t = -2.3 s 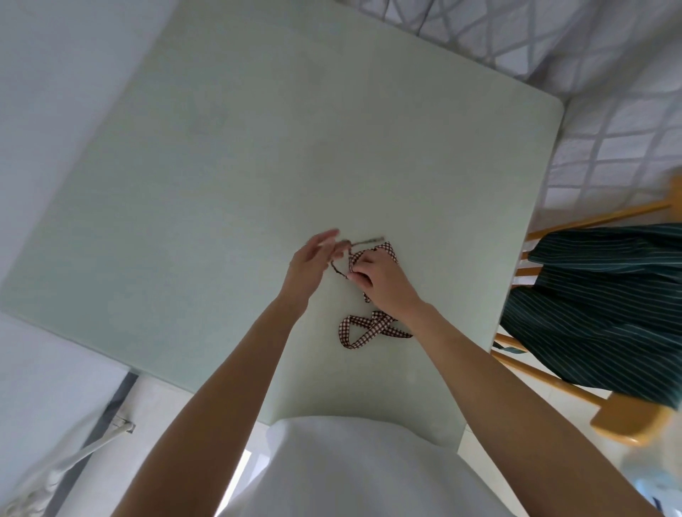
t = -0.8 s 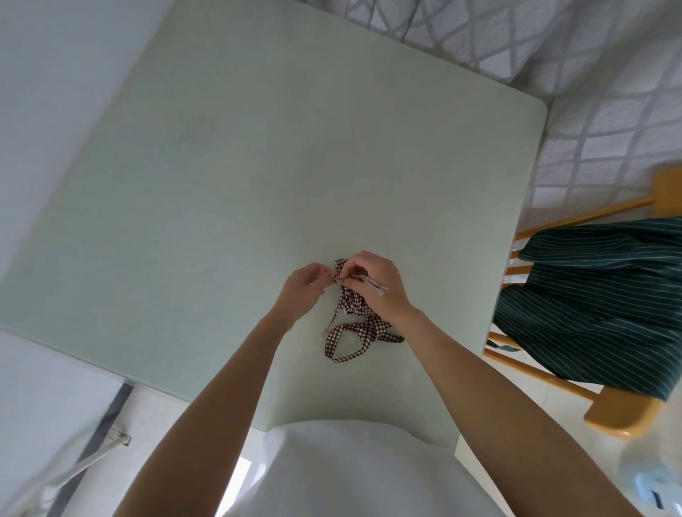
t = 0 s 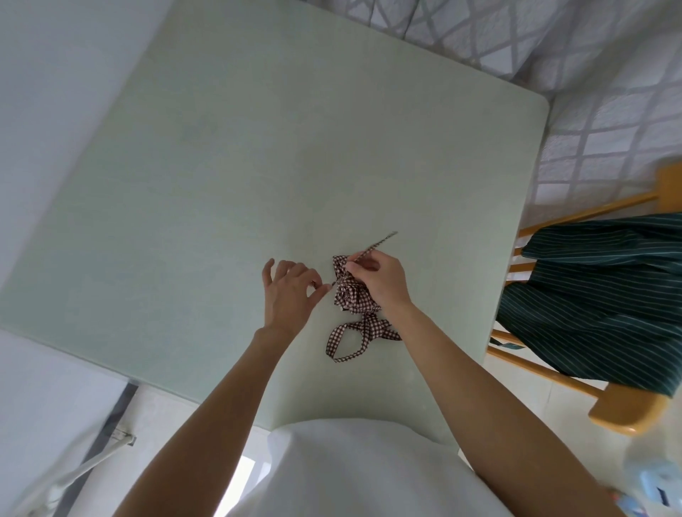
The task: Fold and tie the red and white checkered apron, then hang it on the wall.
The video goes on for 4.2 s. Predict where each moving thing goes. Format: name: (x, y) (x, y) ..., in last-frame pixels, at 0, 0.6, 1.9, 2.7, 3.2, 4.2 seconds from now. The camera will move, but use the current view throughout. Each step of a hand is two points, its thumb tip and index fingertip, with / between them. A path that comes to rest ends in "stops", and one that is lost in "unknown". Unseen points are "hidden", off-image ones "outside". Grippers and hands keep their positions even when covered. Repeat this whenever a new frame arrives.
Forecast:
red and white checkered apron: (355, 292) (356, 311) (343, 298) (344, 292) (353, 286) (315, 373)
left hand: (329, 286)/(316, 291) (325, 256)/(326, 255) (326, 283)/(332, 293) (301, 292)/(302, 291) (356, 368)/(361, 337) (155, 381)/(149, 340)
right hand: (346, 265)/(348, 261) (330, 282)/(334, 291) (340, 290)/(334, 285) (361, 296)/(362, 303) (401, 364)/(371, 334) (252, 449)/(288, 425)

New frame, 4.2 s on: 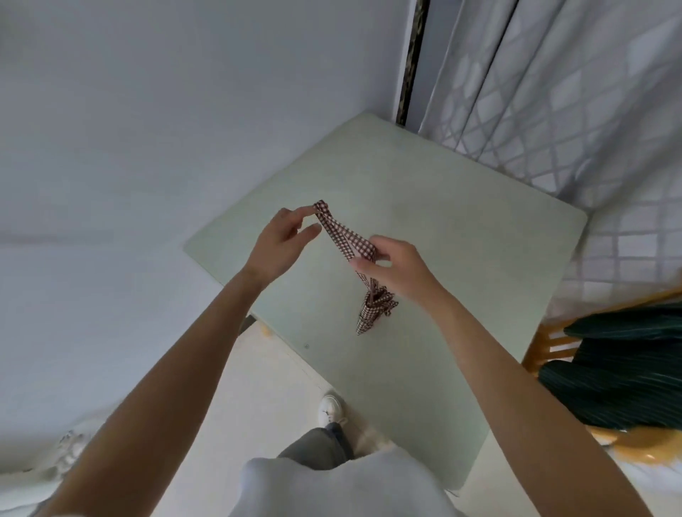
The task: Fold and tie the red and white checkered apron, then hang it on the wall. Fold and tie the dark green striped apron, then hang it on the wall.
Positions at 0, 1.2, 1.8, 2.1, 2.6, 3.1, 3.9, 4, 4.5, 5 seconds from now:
red and white checkered apron: (374, 303) (21, 39) outside outside outside outside outside outside hidden hidden
left hand: (317, 224)/(320, 207) outside outside outside outside outside outside outside (311, 247)/(317, 246) (554, 361)/(547, 339)
right hand: (351, 265)/(368, 270) outside outside outside outside outside outside outside (360, 278)/(355, 272) (623, 405)/(616, 387)

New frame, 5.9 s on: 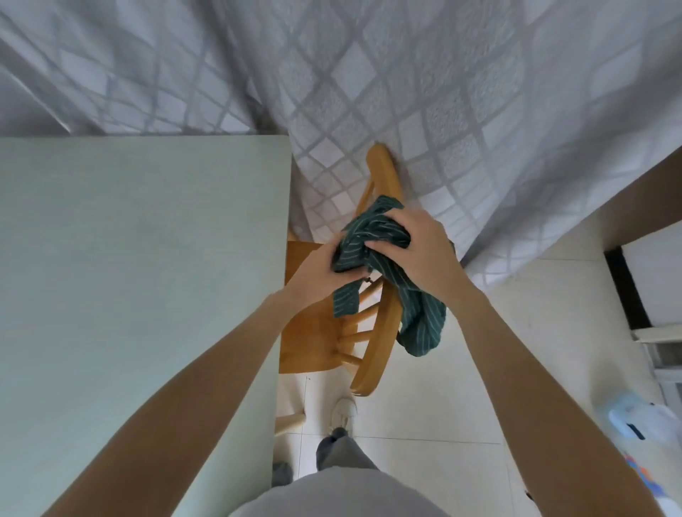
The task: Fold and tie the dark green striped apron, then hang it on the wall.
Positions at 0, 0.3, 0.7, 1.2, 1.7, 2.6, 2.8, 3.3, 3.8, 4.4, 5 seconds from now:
dark green striped apron: (392, 267) (287, 296) (117, 301) (123, 424) (137, 415) (122, 430) (115, 433) (111, 439) (56, 405) (121, 368) (97, 318)
left hand: (372, 271)/(362, 232) (234, 271)/(231, 265) outside outside/(11, 392) (35, 352)/(44, 347) (11, 381)/(37, 383) (30, 404)/(46, 387) (35, 415)/(45, 397) outside (52, 305)/(23, 286) (32, 257)/outside
right hand: (367, 236)/(376, 222) (276, 237)/(283, 225) (3, 277)/(8, 247) (80, 388)/(92, 370) (125, 316)/(130, 315) (117, 342)/(115, 339) (95, 350)/(88, 348) (91, 351)/(105, 336) (28, 235)/(43, 237) (120, 284)/(127, 252) (91, 242)/(102, 209)

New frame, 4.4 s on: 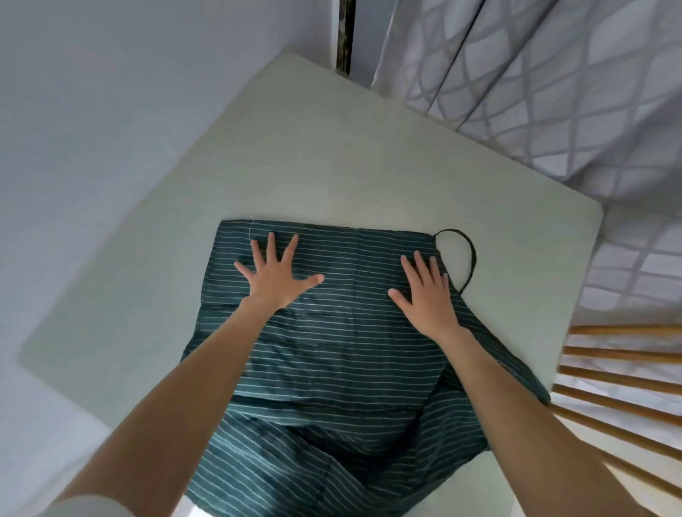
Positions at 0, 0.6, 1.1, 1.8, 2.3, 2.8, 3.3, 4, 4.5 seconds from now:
dark green striped apron: (346, 368) (337, 298) (336, 304) (353, 303) (388, 334) (377, 319) (390, 330) (343, 353) (326, 376)
left hand: (324, 276)/(296, 235) (312, 208)/(283, 173) (354, 239)/(349, 228) (467, 368)/(465, 360) (487, 428)/(470, 419) (458, 421)/(447, 366) (386, 442)/(372, 415) (285, 480)/(284, 468) (244, 505)/(241, 485)
right hand: (391, 289)/(405, 256) (368, 223)/(387, 190) (446, 262)/(440, 252) (532, 343)/(533, 337) (539, 429)/(532, 436) (530, 400)/(539, 326) (454, 449)/(446, 425) (287, 505)/(307, 480) (379, 516)/(372, 506)

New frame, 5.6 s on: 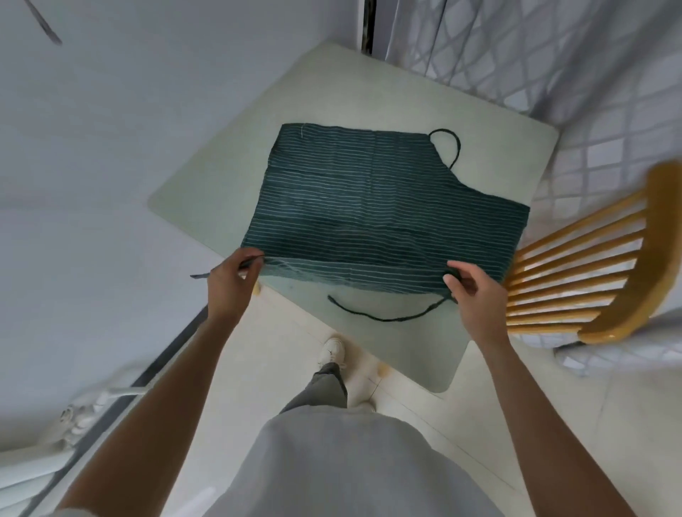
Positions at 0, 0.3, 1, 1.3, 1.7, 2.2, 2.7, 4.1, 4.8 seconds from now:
dark green striped apron: (373, 213) (365, 194) (370, 172) (368, 178) (375, 171) (380, 165) (385, 158) (384, 169) (399, 165)
left hand: (257, 262)/(261, 255) (272, 182)/(275, 179) (316, 112)/(315, 115) (321, 120)/(316, 120) (378, 138)/(378, 132) (414, 176)/(413, 145) (414, 180)/(415, 148) (456, 246)/(460, 232) (459, 238)/(459, 237)
right hand: (448, 274)/(448, 264) (456, 181)/(450, 183) (442, 114)/(439, 122) (435, 123)/(437, 129) (430, 146)/(446, 151) (449, 150)/(461, 165) (502, 133)/(512, 129) (508, 246)/(523, 250) (540, 234)/(552, 239)

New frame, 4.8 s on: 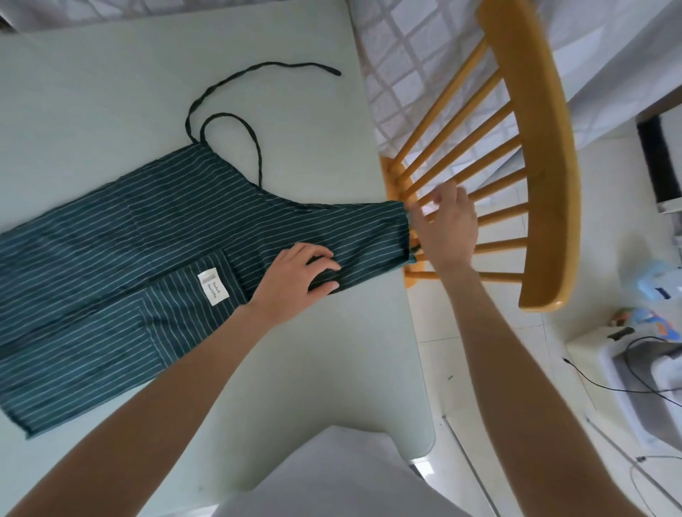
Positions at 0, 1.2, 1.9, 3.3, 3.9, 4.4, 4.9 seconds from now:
dark green striped apron: (181, 267) (198, 264) (182, 308) (188, 292) (200, 279) (144, 314) (159, 307)
left hand: (336, 282)/(335, 268) (214, 355)/(195, 331) (123, 437)/(130, 422) (62, 337)/(61, 333) (231, 295)/(212, 258) (172, 334)/(165, 300) (236, 314)/(200, 266)
right hand: (416, 203)/(431, 197) (271, 341)/(251, 322) (283, 331)/(283, 328) (202, 216)/(210, 206) (343, 286)/(348, 277) (306, 184)/(310, 159) (344, 204)/(357, 204)

